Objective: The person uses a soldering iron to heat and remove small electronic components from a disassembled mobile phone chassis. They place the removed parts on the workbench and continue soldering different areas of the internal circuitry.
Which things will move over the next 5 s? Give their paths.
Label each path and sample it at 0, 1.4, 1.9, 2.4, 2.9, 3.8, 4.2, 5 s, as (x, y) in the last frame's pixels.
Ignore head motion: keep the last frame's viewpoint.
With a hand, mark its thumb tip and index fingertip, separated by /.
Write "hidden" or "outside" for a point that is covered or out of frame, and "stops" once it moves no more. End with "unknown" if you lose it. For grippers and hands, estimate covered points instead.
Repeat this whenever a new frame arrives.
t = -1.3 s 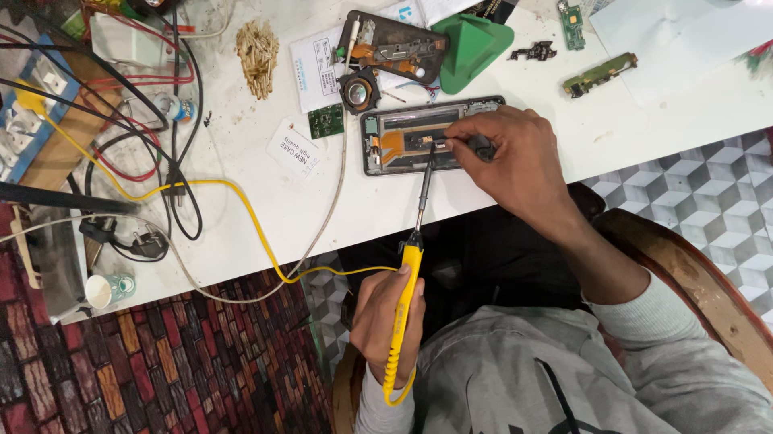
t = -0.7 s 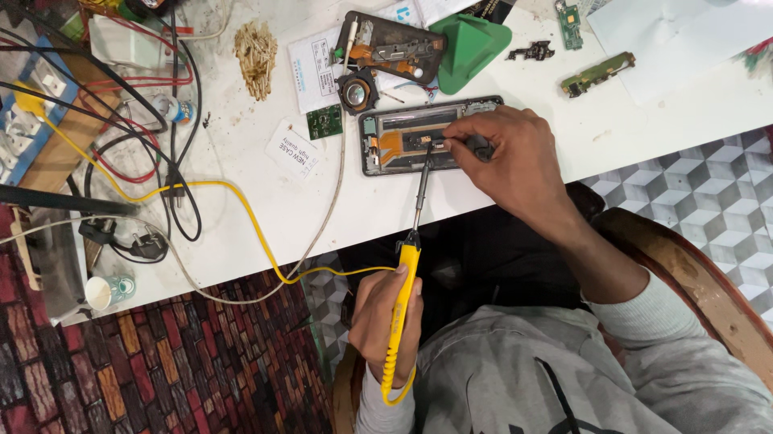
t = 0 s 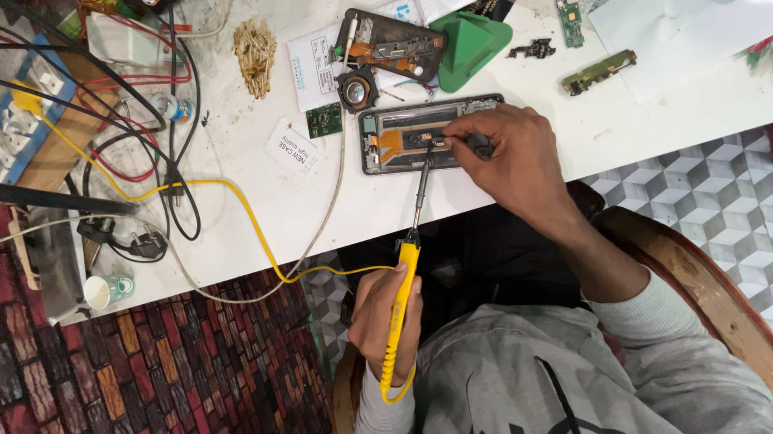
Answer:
yellow soldering iron: (407, 265) (405, 264) (403, 262) (409, 261) (397, 264) (407, 263) (403, 261) (377, 249)
left hand: (416, 279)/(400, 265) (414, 278)/(398, 263) (408, 272)/(394, 257) (414, 274)/(399, 258) (408, 277)/(395, 261) (418, 272)/(404, 259) (408, 270)/(392, 253) (378, 258)/(367, 239)
right hand: (450, 143)/(452, 133) (451, 143)/(453, 135) (451, 143)/(453, 134) (451, 143)/(453, 134) (450, 143)/(454, 133) (449, 143)/(451, 131) (450, 142)/(452, 130) (453, 141)/(474, 122)

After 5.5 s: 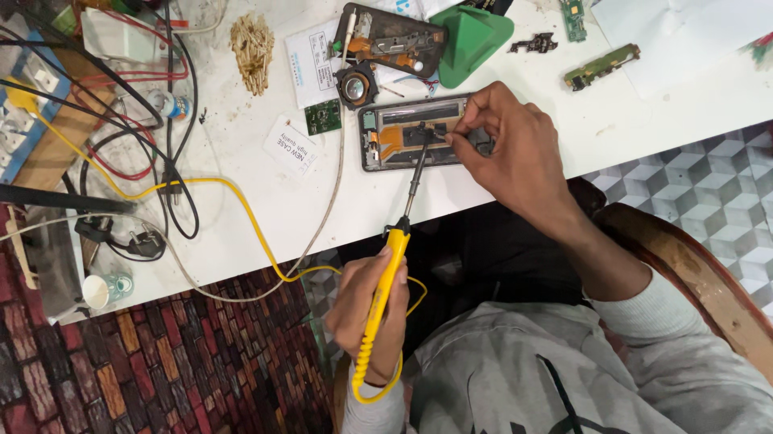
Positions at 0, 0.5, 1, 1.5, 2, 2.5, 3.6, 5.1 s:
yellow soldering iron: (394, 253) (399, 251) (403, 251) (420, 254) (389, 241) (304, 158) (267, 160) (396, 237)
left hand: (398, 263)/(384, 248) (406, 263)/(391, 249) (414, 266)/(400, 248) (426, 266)/(420, 246) (395, 255)/(381, 239) (321, 171)/(294, 155) (280, 168)/(258, 151) (397, 243)/(383, 226)
right hand: (455, 137)/(474, 120) (456, 134)/(474, 119) (456, 133)/(476, 119) (459, 133)/(479, 119) (472, 117)/(496, 105) (489, 93)/(514, 80) (484, 109)/(505, 91) (482, 115)/(506, 99)

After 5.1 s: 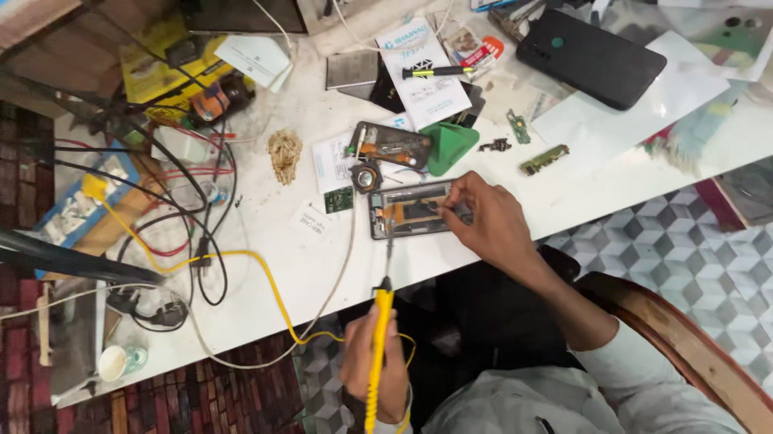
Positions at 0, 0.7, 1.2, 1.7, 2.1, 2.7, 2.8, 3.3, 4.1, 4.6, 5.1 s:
yellow soldering iron: (383, 311) (407, 306) (407, 305) (407, 305) (408, 304) (402, 292) (401, 292) (402, 292) (400, 291) (395, 294) (404, 304)
left hand: (384, 317)/(371, 300) (410, 316)/(399, 301) (411, 315)/(399, 299) (409, 316)/(398, 298) (412, 316)/(403, 300) (410, 287)/(399, 278) (410, 284)/(400, 275) (408, 285)/(399, 277) (404, 283)/(397, 274) (402, 286)/(397, 277) (406, 321)/(396, 310)

